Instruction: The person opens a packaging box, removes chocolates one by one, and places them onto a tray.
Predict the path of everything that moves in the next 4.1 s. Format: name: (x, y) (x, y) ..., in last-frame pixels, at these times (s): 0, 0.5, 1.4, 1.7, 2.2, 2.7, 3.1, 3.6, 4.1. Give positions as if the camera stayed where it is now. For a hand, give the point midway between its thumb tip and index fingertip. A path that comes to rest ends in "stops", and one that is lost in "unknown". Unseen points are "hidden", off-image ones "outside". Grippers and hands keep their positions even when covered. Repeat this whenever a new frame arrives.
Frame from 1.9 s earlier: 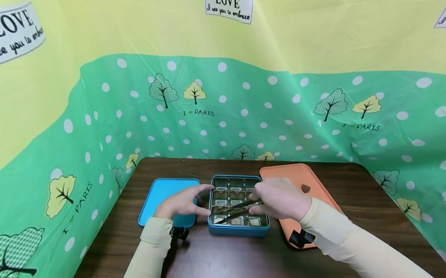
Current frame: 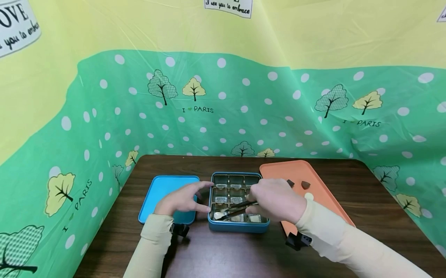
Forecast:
metal tongs: (244, 207) (245, 206) (250, 202) (256, 200) (269, 194) (281, 191) (294, 192) (311, 199) (320, 211)
white oval chocolate: (219, 215) (219, 214) (223, 208) (227, 205) (238, 198) (249, 193) (260, 193) (278, 198) (287, 213)
right hand: (255, 214) (264, 210) (264, 206) (271, 207) (292, 202) (298, 200) (311, 202) (328, 204) (336, 216)

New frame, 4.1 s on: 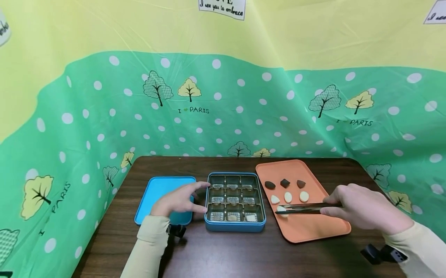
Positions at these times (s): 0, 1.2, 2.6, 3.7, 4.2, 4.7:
metal tongs: (314, 208) (309, 200) (261, 204) (255, 207) (255, 206) (258, 204)
right hand: (329, 214) (326, 206) (284, 206) (277, 212) (276, 214) (280, 211)

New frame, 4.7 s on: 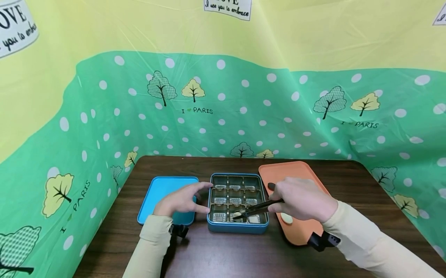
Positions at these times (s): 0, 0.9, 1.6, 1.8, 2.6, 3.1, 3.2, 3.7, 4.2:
metal tongs: (261, 206) (271, 201) (294, 198) (305, 199) (332, 213) (334, 215) (334, 215) (332, 211) (325, 205)
beige round chocolate: (237, 215) (239, 207) (260, 199) (270, 200) (299, 214) (302, 216) stops
right hand: (284, 213) (291, 209) (317, 206) (322, 204) (350, 219) (351, 219) (351, 219) (353, 214) (347, 208)

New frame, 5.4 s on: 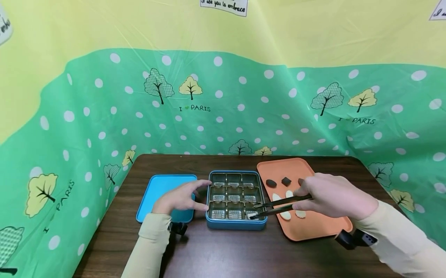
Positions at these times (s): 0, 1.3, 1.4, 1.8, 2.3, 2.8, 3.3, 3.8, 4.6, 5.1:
metal tongs: (282, 205) (274, 205) (274, 205) (274, 206) (274, 206) (278, 205) (281, 203) (290, 197) (326, 193) (344, 204)
white square chocolate: (252, 215) (250, 213) (250, 213) (249, 214) (249, 215) (251, 214) (252, 210) (256, 202) (288, 193) (308, 202)
right hand: (303, 212) (292, 213) (293, 214) (293, 214) (294, 216) (296, 216) (303, 213) (311, 205) (347, 199) (366, 207)

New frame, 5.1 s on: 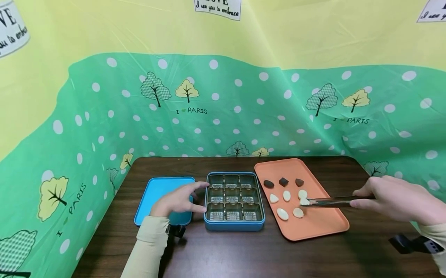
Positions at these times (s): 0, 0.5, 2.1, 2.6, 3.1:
metal tongs: (339, 202) (344, 207) (352, 178) (349, 185) (346, 190)
white square chocolate: (305, 202) (311, 209) stops
right hand: (360, 205) (364, 211) (375, 188) unknown

